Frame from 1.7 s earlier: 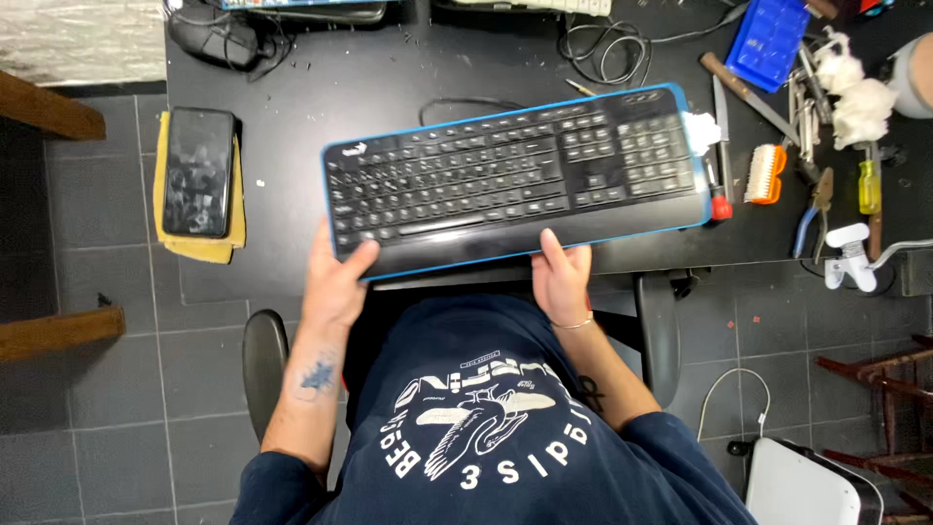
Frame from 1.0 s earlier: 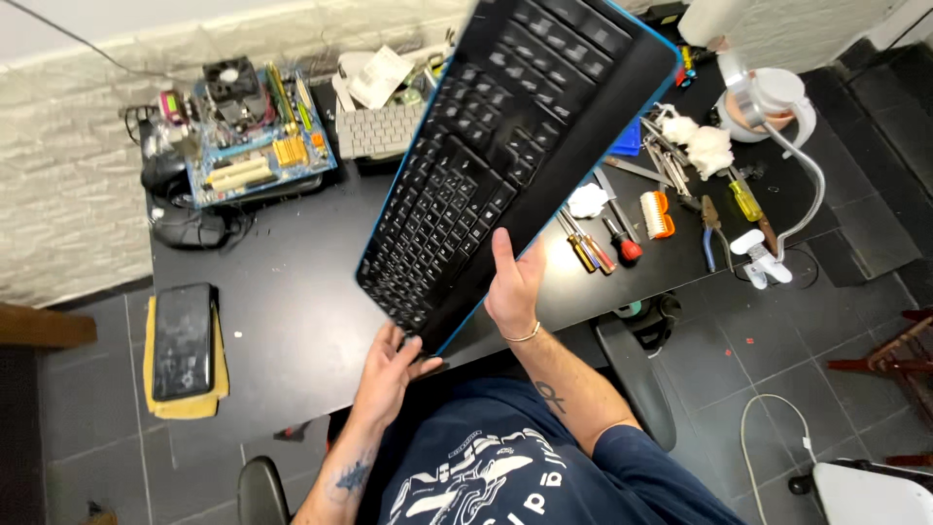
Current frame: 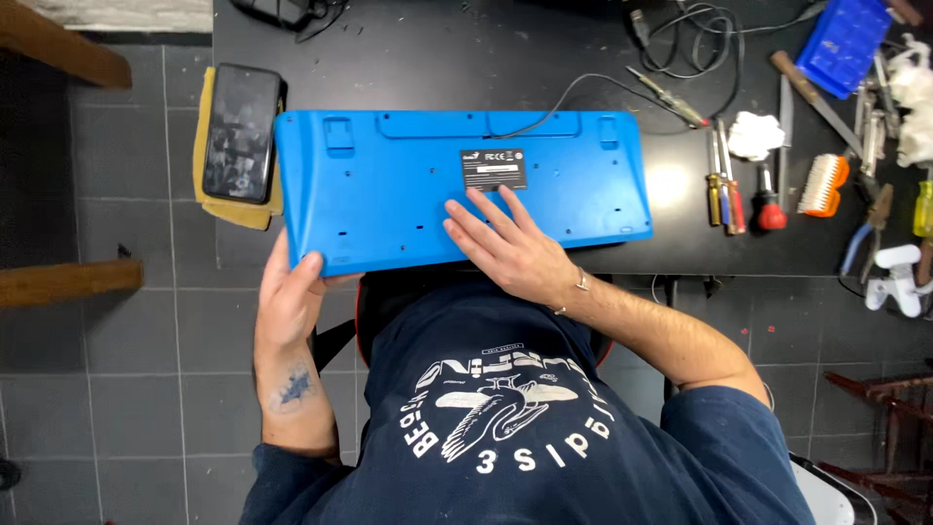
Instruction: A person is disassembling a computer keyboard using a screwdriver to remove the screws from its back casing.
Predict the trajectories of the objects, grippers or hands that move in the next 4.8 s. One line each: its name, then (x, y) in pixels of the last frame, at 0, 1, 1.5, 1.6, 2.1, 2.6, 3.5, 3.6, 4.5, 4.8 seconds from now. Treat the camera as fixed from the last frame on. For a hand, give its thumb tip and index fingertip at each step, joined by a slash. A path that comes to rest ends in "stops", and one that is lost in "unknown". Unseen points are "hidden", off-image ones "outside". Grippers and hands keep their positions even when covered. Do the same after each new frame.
blue and black keyboard: (464, 187) (493, 175) (474, 169) stops
stubby red-handled screwdriver: (770, 209) (770, 209) (770, 209) (770, 209) (770, 209) (759, 202) (537, 231) (522, 236) (492, 242) (498, 244)
left hand: (311, 254)/(310, 208) (349, 220)/(312, 194) (379, 95)/(366, 67) (392, 69)/(383, 67) (429, 26)/(425, 28) (442, 84)/(444, 88) (451, 198)/(457, 192) (454, 206)/(458, 200) (442, 216)/(454, 218) (447, 216)/(460, 215)
right hand: (471, 243)/(442, 220) (463, 246)/(446, 202) (596, 162)/(594, 158) (626, 156)/(623, 158) (691, 162)/(685, 163) (763, 194)/(777, 186) (532, 230)/(540, 204) (509, 235)/(517, 209) (495, 235)/(485, 219) (488, 240)/(488, 216)

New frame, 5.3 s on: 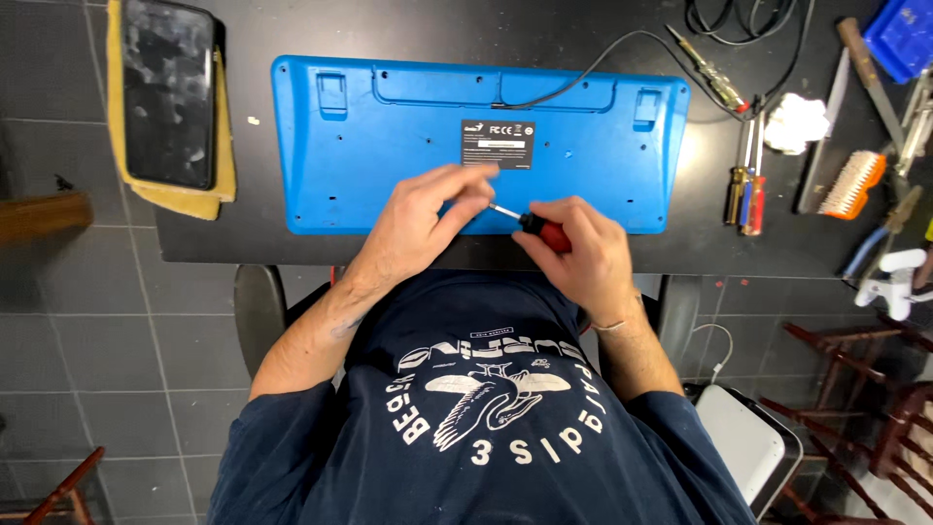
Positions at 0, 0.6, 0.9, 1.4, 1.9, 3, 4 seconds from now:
stubby red-handled screwdriver: (538, 227) (589, 158) (584, 152) (585, 145) (571, 149) (565, 142) (564, 144)
small dark screw: (490, 206) (546, 145) (542, 143) (545, 142) (544, 146) hidden hidden
left hand: (481, 197)/(497, 170) (538, 228)/(567, 154) (542, 225)/(565, 149) (523, 216)/(546, 150) (474, 206)/(470, 140) (497, 236)/(506, 170) (496, 237)/(505, 171)
right hand: (520, 231)/(533, 208) (594, 155)/(586, 147) (588, 153)/(578, 144) (580, 149)/(571, 142) (566, 158)/(586, 145) (600, 136)/(582, 135) (547, 156)/(590, 153)

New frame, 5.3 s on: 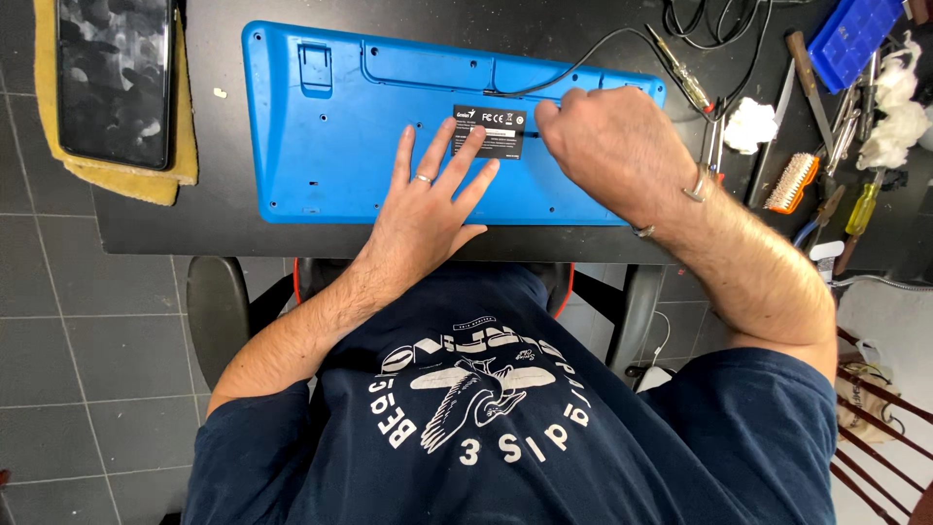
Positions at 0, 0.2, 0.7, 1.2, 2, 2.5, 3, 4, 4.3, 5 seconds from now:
stubby red-handled screwdriver: (548, 136) (552, 138) (553, 138) (557, 137) (545, 210) (545, 215) (551, 219) (506, 230) (479, 235) (471, 230)
small dark screw: hidden hidden hidden hidden hidden hidden hidden (446, 206) (427, 215) (418, 216)
left hand: (482, 230)/(496, 163) (483, 230)/(496, 163) (482, 230)/(495, 163) (480, 232)/(497, 162) (503, 192)/(498, 114) outside outside (439, 206)/(441, 197) (423, 208)/(421, 190) (413, 224)/(406, 177)
right hand: (577, 135)/(578, 138) (548, 158)/(583, 130) (552, 153)/(572, 123) (556, 159)/(571, 110) (527, 225)/(531, 195) (526, 223)/(534, 200) (532, 223)/(540, 203) (483, 235)/(498, 209) (460, 239)/(472, 212) (453, 235)/(460, 211)

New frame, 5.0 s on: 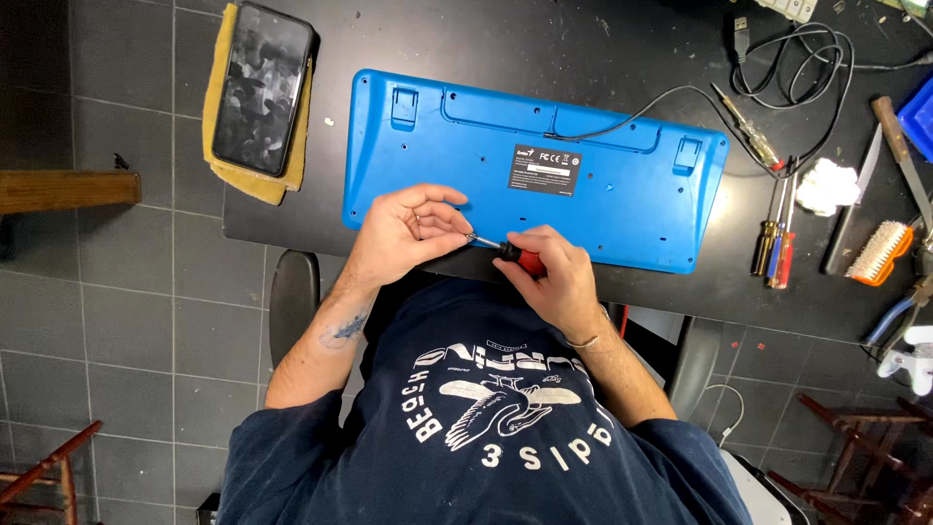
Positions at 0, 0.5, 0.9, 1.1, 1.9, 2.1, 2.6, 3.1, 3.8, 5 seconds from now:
stubby red-handled screwdriver: (518, 255) (520, 253) (529, 245) (547, 226) (518, 167) (513, 166) (507, 163) (502, 160) stops
small dark screw: (471, 236) (477, 233) (484, 220) (500, 197) (482, 158) (478, 154) (477, 153) (472, 150) (475, 152) (484, 156)
left hand: (466, 243)/(466, 202) (472, 237)/(471, 200) (483, 230)/(481, 186) (480, 219)/(467, 158) (499, 236)/(507, 169) (496, 233)/(502, 167) (495, 231)/(498, 163) (495, 231)/(499, 164) (495, 230)/(496, 160) (454, 208)/(454, 167)
right hand: (501, 259)/(509, 237) (502, 256)/(513, 235) (510, 249)/(524, 226) (526, 231)/(545, 204) (521, 174)/(519, 157) (522, 173)/(516, 157) (516, 168)/(514, 158) (508, 167)/(517, 162) (513, 166)/(517, 153) (496, 169)/(533, 153)

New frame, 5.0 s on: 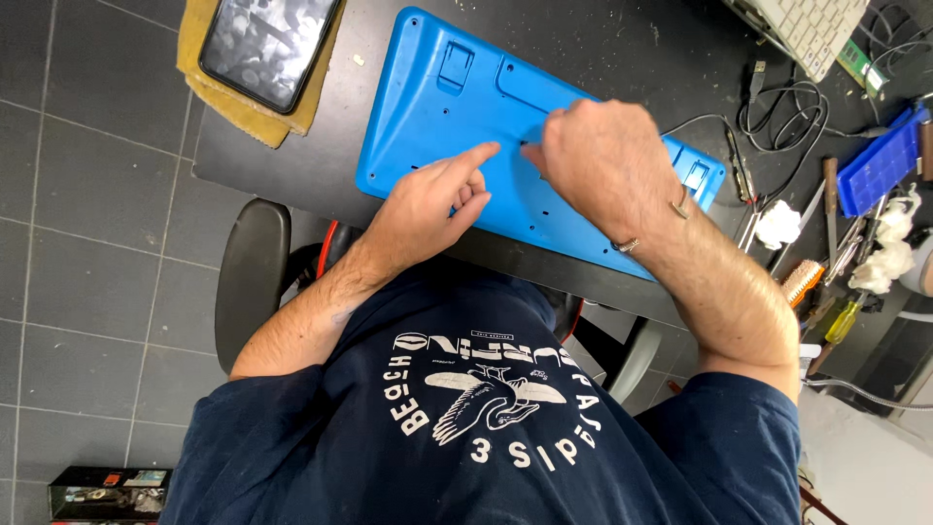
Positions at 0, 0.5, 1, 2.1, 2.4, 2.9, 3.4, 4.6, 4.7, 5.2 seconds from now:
stubby red-handled screwdriver: (539, 147) (534, 144) (530, 143) hidden hidden (529, 146) (552, 181) (560, 249) (563, 249) (580, 230)
left hand: (483, 194)/(497, 151) (480, 191)/(497, 156) (476, 190)/(497, 166) (499, 234)/(514, 169) (499, 233)/(515, 169) (501, 234)/(516, 170) (497, 243)/(513, 171) outside outside (524, 99)/(527, 89)
right hand: (530, 160)/(576, 154) (579, 139)/(558, 144) (576, 136)/(552, 148) (547, 142)/(547, 149) (545, 137)/(553, 138) (539, 146)/(547, 141) (536, 177)/(551, 153) (550, 251)/(544, 233) (551, 252)/(546, 233) (566, 231)/(574, 203)

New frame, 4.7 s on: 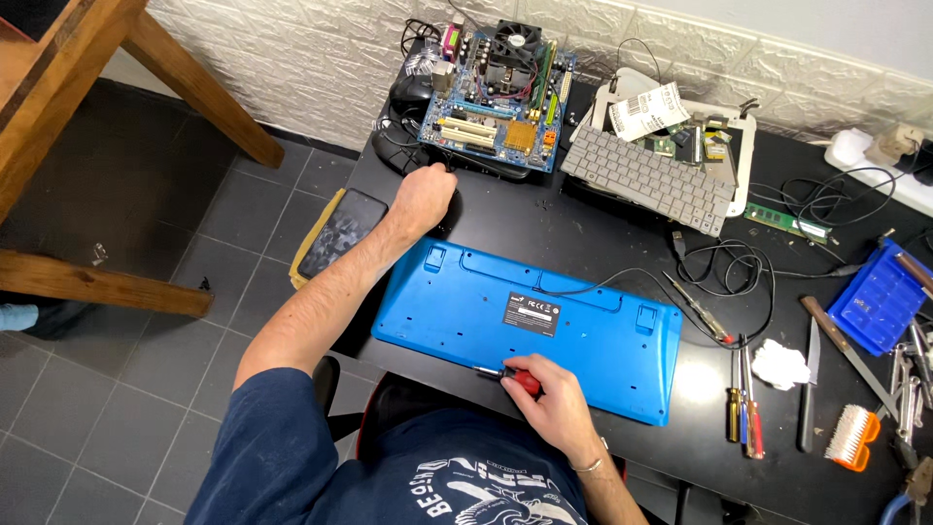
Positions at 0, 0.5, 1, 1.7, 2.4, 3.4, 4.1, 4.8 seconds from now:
stubby red-handled screwdriver: (518, 378) (520, 358) (484, 362) (465, 363) (473, 313) (440, 287) stops
small dark screw: hidden hidden (451, 343) (430, 348) (437, 297) (420, 285) (421, 283) (430, 285)
left hand: (437, 190)/(441, 193) (458, 271)/(459, 265) (449, 344)/(448, 332) (430, 352)/(428, 338) (430, 349)/(416, 289) (449, 355)/(433, 290) (437, 347)/(441, 330) (442, 360)/(454, 349)
right hand: (506, 379)/(503, 366) (510, 359)/(511, 336) (475, 363)/(473, 341) (458, 367)/(457, 344) (463, 319)/(466, 300) (449, 292)/(438, 282) (447, 287)/(440, 275) (443, 279)/(456, 279)

